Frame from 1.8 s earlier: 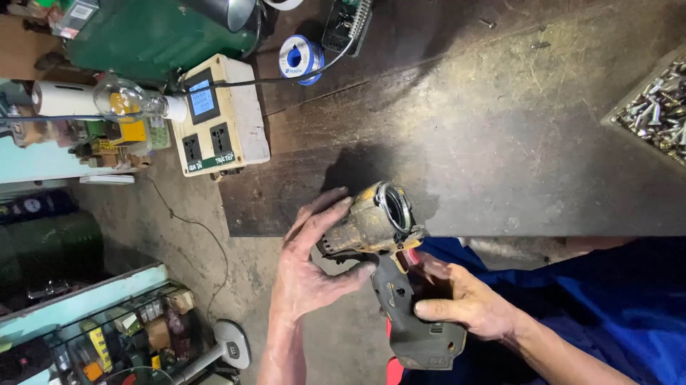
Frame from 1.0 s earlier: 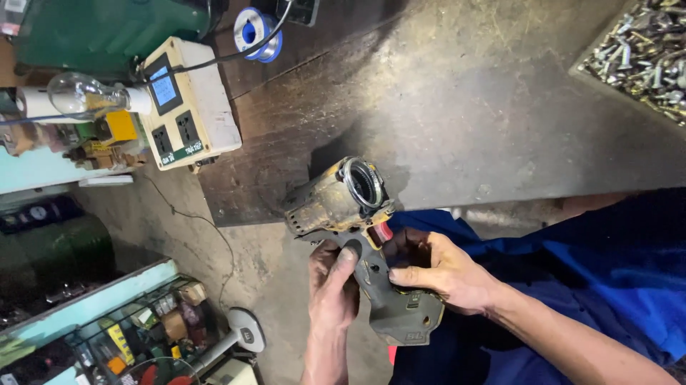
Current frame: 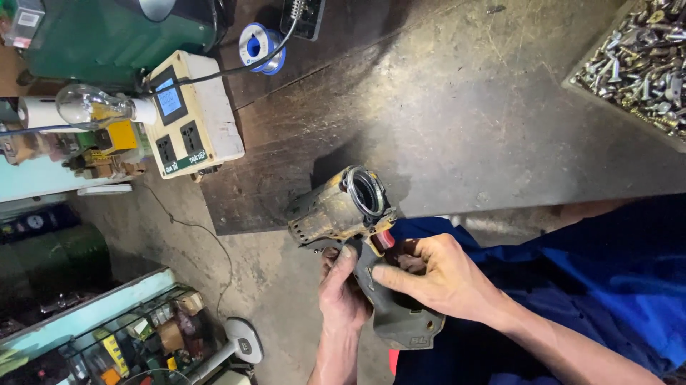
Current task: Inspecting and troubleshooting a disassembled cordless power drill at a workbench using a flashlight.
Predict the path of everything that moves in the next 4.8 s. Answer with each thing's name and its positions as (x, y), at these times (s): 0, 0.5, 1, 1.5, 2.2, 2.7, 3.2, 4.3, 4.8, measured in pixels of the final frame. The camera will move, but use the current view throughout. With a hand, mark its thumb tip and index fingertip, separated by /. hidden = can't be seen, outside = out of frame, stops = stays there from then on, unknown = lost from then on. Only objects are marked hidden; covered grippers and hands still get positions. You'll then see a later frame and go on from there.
grey and yellow cordless drill body: (366, 260) (369, 257) (370, 263) (347, 256) (359, 269) (360, 271) (370, 247) (363, 112) (357, 60)
left hand: (350, 248)/(357, 240) (360, 243)/(369, 226) (359, 246)/(373, 231) (322, 250)/(353, 233) (351, 270)/(364, 248) (372, 292)/(367, 252) (400, 271)/(390, 239) (355, 164)/(348, 88) (376, 144)/(353, 116)
right hand: (375, 272)/(406, 284) (376, 270)/(395, 279) (400, 254)/(394, 241) outside/(418, 251) (407, 329)/(454, 253) (403, 333)/(453, 257) (426, 319)/(473, 236) (438, 88)/(472, 107) (407, 50)/(461, 24)

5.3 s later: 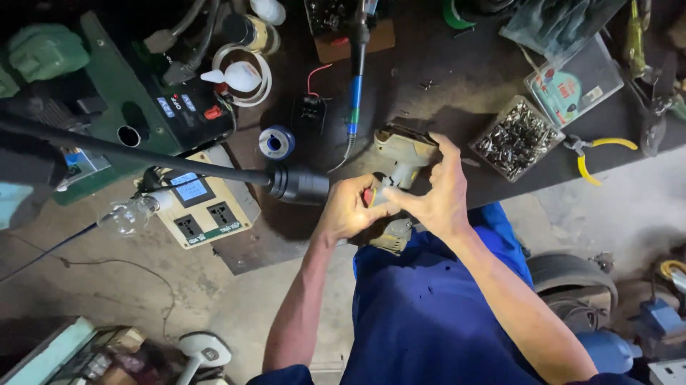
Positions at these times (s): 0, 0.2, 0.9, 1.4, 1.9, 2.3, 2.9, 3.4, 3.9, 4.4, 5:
black handheld flashlight: hidden hidden hidden hidden hidden hidden outside outside outside outside (532, 230)
dirty grey-green face mask: (557, 24) (557, 24) (557, 24) (557, 24) (557, 24) (557, 24) (646, 38) (663, 107) (480, 183) (489, 178) (456, 181)
left hand: (396, 211)/(371, 206) (397, 212)/(373, 207) (398, 209)/(373, 205) (395, 197)/(383, 182) (383, 177)/(388, 178) (381, 186)/(374, 176) (587, 84)/(580, 67) outside (475, 171)/(470, 168) (508, 177)/(487, 148) (504, 240)/(510, 204)
right hand: (387, 191)/(436, 133) (400, 170)/(427, 135) (386, 186)/(431, 137) (385, 170)/(424, 131) (394, 175)/(428, 136) (537, 165)/(538, 157) (661, 64)/(672, 68) (596, 152)/(603, 137) outside outside (563, 283)/(575, 282)

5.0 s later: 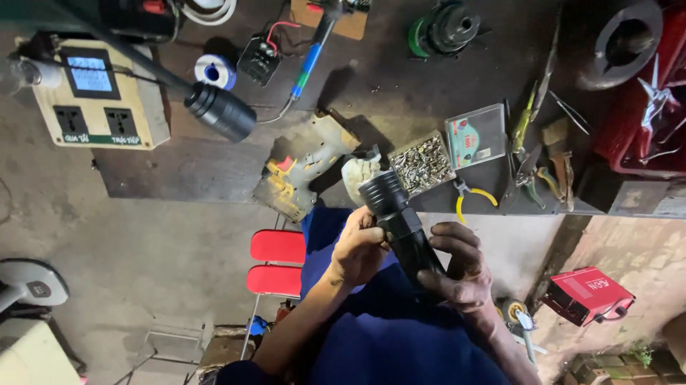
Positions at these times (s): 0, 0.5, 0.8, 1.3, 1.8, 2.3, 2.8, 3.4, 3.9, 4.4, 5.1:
grey and yellow cordless drill body: (305, 166) (305, 166) (305, 166) (305, 164) (321, 163) (322, 161) (322, 169) (326, 154) (325, 166) stops
black handheld flashlight: (405, 230) (388, 257) (378, 288) (307, 295) (314, 264) (303, 247) (315, 250) (375, 277) (457, 285) (494, 281) (483, 288)
left hand: (384, 234)/(400, 208) (380, 251)/(394, 229) (342, 268)/(380, 257) (292, 209)/(286, 201) (307, 188)/(305, 159) (304, 179)/(308, 154) (303, 178)/(308, 155) (313, 168)/(311, 162) (341, 144)/(351, 138) (323, 105)/(330, 102) (382, 114)/(385, 112)
right hand: (411, 277)/(419, 277) (418, 330)/(407, 292) (376, 334)/(407, 311) (317, 327)/(345, 306) (311, 302)/(337, 279) (291, 295)/(318, 264) (312, 307)/(330, 270) (353, 320)/(400, 306) (428, 324)/(486, 314) (465, 328)/(517, 304) (461, 325)/(497, 317)

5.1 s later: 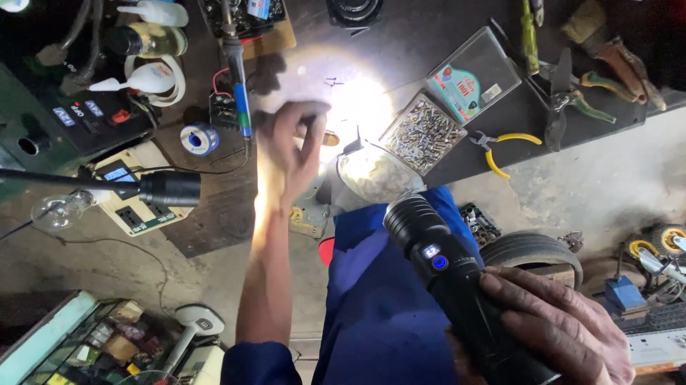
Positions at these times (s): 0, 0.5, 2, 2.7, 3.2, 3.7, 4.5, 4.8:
black handheld flashlight: (461, 289) (389, 304) (365, 314) (369, 311) (377, 310) (380, 307) (394, 299) (405, 297)
left hand: (322, 117)/(328, 111) (294, 186)/(299, 182) (273, 181)/(278, 168) (289, 194)/(299, 189) (293, 188)/(302, 182) (297, 182)/(295, 178) (293, 182)/(301, 176) (300, 182)/(301, 177)
right hand: (450, 336)/(494, 319) (379, 352)/(417, 320) (365, 374)/(388, 325) (364, 365)/(385, 322) (370, 357)/(394, 320) (374, 359)/(399, 319) (391, 354)/(417, 311) (398, 344)/(430, 306)

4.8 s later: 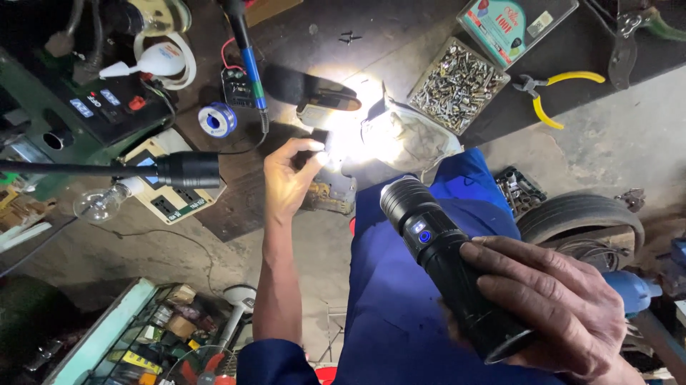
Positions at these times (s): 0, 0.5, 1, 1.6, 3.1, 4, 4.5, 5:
black handheld flashlight: (450, 267) (525, 248) (544, 252) (514, 256) (546, 264) (476, 277) (496, 279) (497, 280)
left hand: (323, 155)/(323, 150) (326, 130)/(322, 124) (337, 61)/(347, 42) (324, 65)/(322, 47) (363, 47)/(365, 33) (332, 170)/(333, 163) (337, 163)/(327, 166) (339, 161)/(328, 173)
right hand: (445, 319)/(482, 276) (505, 308)/(581, 260) (523, 310)/(600, 265) (499, 308)/(559, 266) (531, 315)/(606, 277) (473, 341)/(513, 288) (486, 338)/(537, 292) (495, 348)/(542, 292)

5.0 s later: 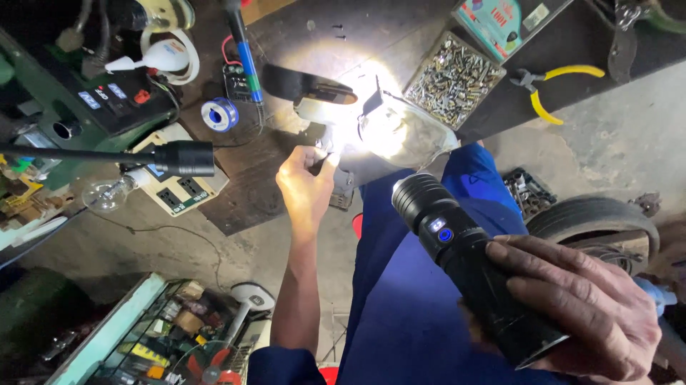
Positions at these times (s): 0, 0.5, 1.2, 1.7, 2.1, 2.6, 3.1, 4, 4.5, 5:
black handheld flashlight: (474, 267) (524, 256) (500, 263) (413, 278) (364, 287) (388, 282) (364, 289) (420, 291) (543, 271) (553, 274)
left hand: (333, 155)/(322, 166) (334, 60)/(342, 55) (340, 30)/(340, 15) (278, 170)/(280, 167) (292, 205)/(295, 205) (313, 185)/(315, 185) (323, 185)/(323, 180) (305, 169)/(302, 163) (332, 50)/(344, 42) (361, 51)/(319, 12)
right hand: (471, 335)/(514, 277) (500, 303)/(588, 273) (481, 312)/(553, 276) (407, 321)/(437, 296) (397, 354)/(384, 299) (388, 323)/(407, 295) (364, 328)/(380, 298) (428, 352)/(451, 302) (534, 316)/(592, 285) (568, 327)/(599, 274)

